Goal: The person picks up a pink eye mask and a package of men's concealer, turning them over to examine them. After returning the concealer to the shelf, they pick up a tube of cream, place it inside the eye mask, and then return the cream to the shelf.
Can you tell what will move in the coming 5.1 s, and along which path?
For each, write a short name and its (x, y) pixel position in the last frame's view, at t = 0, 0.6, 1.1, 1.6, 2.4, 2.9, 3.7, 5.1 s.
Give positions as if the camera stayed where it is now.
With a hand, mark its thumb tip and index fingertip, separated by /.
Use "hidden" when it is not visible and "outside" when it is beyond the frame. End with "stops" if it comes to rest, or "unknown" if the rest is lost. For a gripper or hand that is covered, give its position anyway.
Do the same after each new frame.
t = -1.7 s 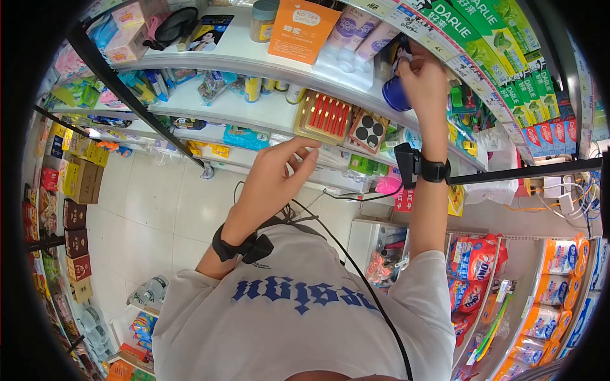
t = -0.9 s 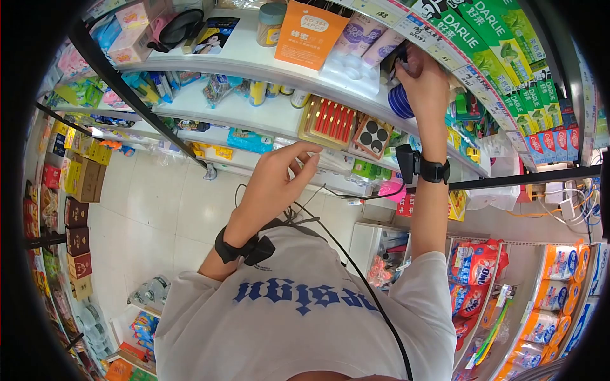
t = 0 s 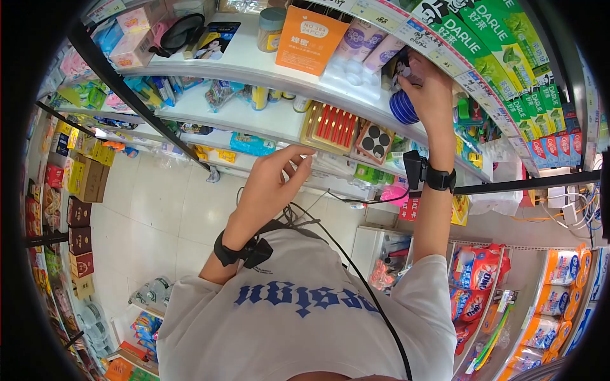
dark men's concealer package: (213, 40) (213, 40) (213, 40) (213, 40) (213, 40) (213, 40) (213, 40) (370, 137)
pink fabric eye mask with black trim: (176, 33) (176, 33) (176, 33) (176, 33) (176, 33) (176, 33) (185, 29) (192, 33)
left hand: (309, 163)/(313, 153) (307, 164)/(311, 154) (308, 164)/(311, 155) (308, 162)/(310, 152) (305, 160)/(309, 151) (300, 154)/(303, 145) (199, 46)/(188, 37) (362, 167)/(367, 125)
right hand: (402, 78)/(413, 57) (403, 75)/(416, 55) (407, 77)/(408, 59) (406, 74)/(410, 60) (404, 68)/(414, 56) (406, 74)/(416, 58) (415, 184)/(420, 173) (370, 179)/(401, 142)

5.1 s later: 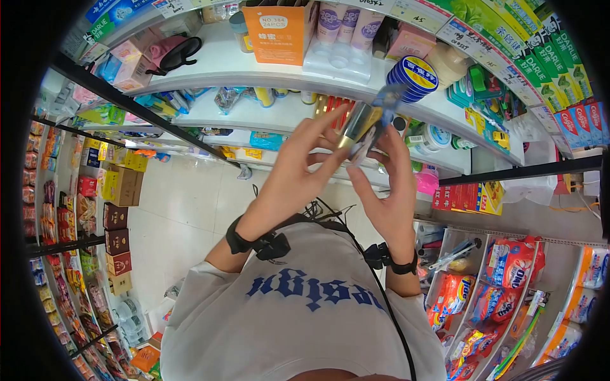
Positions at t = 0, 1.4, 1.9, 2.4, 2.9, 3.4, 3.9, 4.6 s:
dark men's concealer package: (370, 122) (395, 72) (386, 57) (385, 54) (385, 56) (385, 53) (385, 50) (383, 56)
left hand: (344, 155)/(345, 109) (387, 109)/(392, 86) (384, 101)/(384, 84) (381, 95)/(379, 81) (381, 96)/(380, 87) (381, 90)/(381, 81) (383, 86)/(381, 77) (374, 164)/(392, 146)
right hand: (352, 169)/(385, 122) (429, 112)/(436, 98) (414, 102)/(435, 78) (414, 101)/(430, 80) (413, 100)/(432, 79) (415, 101)/(433, 80) (414, 102)/(435, 81) (425, 131)/(440, 106)

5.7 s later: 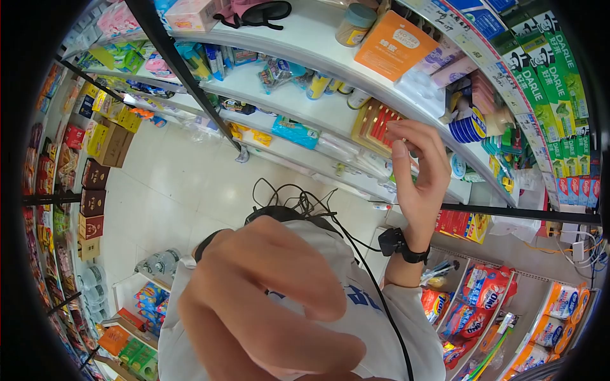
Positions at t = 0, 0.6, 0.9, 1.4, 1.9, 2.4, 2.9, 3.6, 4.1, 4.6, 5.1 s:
pink fabric eye mask with black trim: (255, 11) (255, 11) (255, 11) (266, 10) (422, 178) (438, 193) (422, 183) (423, 196) (445, 207) (450, 199) (445, 211)
left hand: (319, 372)/outside (245, 341)/outside (274, 63)/(265, 49) (259, 15)/(255, 1) (405, 163)/(424, 159) (424, 192)/(440, 175) (419, 150)/(412, 157) (423, 196)/(438, 171) (444, 207)/(469, 191) (448, 200)/(458, 191) (448, 203)/(457, 194)
right hand: (395, 144)/(395, 129) (367, 142)/(364, 127) (386, 157)/(384, 143) (436, 188)/(441, 177) (427, 207)/(460, 175) (455, 205)/(467, 189) (442, 186)/(455, 166) (430, 199)/(443, 186) (448, 220)/(461, 222) (457, 227)/(481, 210) (455, 231)/(479, 213)

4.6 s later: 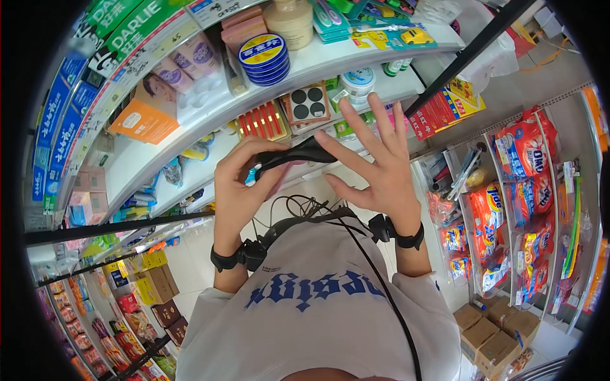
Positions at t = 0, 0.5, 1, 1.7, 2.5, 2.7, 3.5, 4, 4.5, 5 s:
pink fabric eye mask with black trim: (293, 158) (302, 173) (309, 169) (322, 178) (291, 174) (311, 177) (331, 171) (333, 169) (324, 147) (202, 149)
pale pink cream tube: (201, 55) (201, 55) (201, 55) (201, 55) (201, 55) (201, 55) (197, 52) (195, 54) (208, 77) (213, 148)
left hand: (282, 166)/(283, 146) (286, 169)/(285, 150) (287, 173)/(287, 156) (299, 178)/(298, 154) (287, 180)/(293, 164) (300, 189)/(305, 164) (204, 53)/(185, 56) (199, 54)/(184, 60) (215, 92)/(190, 86) (218, 183)/(192, 159)
right hand: (334, 174)/(321, 138) (338, 180)/(329, 140) (452, 145)/(438, 110) (319, 204)/(312, 162) (309, 179)/(299, 147) (315, 176)/(308, 149) (336, 163)/(333, 152) (337, 160)/(334, 151) (338, 134)/(329, 122) (214, 172)/(208, 129)

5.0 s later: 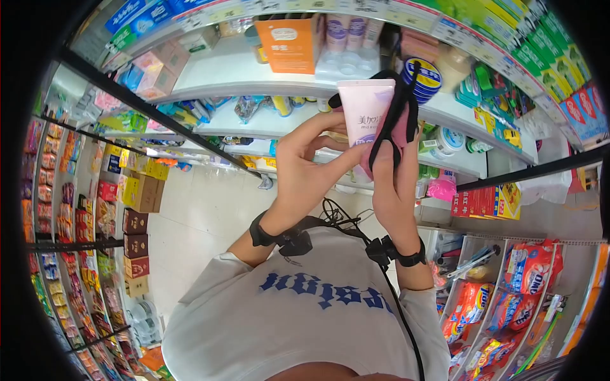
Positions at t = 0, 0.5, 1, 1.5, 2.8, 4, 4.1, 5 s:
pink fabric eye mask with black trim: (396, 119) (319, 115) (296, 115) (378, 139) (469, 244) (408, 260) (405, 254) (396, 254)
pale pink cream tube: (365, 119) (303, 124) (279, 133) (347, 157) (433, 249) (370, 260) (366, 259) (371, 261)
left hand: (363, 150)/(355, 114) (291, 150)/(283, 126) (265, 151)/(257, 130) (331, 187)/(326, 159) (432, 267)/(441, 245) (360, 277)/(370, 258) (357, 276)/(367, 256) (350, 277)/(357, 260)
right hand: (381, 141)/(388, 105) (298, 130)/(306, 114) (282, 127)/(291, 114) (359, 152)/(374, 136) (454, 248)/(464, 232) (390, 254)/(410, 238) (393, 249)/(411, 233) (391, 263)/(397, 246)

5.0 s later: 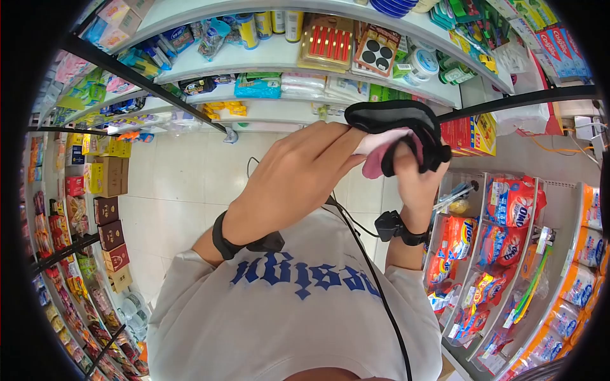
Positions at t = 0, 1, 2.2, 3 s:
pink fabric eye mask with black trim: (400, 133) (382, 147) (393, 153) (384, 163)
pale pink cream tube: (375, 142) (359, 156) (368, 164) (360, 171)
left hand: (355, 160)/(363, 132) (338, 169)/(349, 146) (339, 174)/(355, 151) (337, 179)/(352, 158)
right hand: (396, 145)/(399, 125) (371, 162)/(371, 137) (386, 170)/(387, 143) (374, 174)/(374, 147)

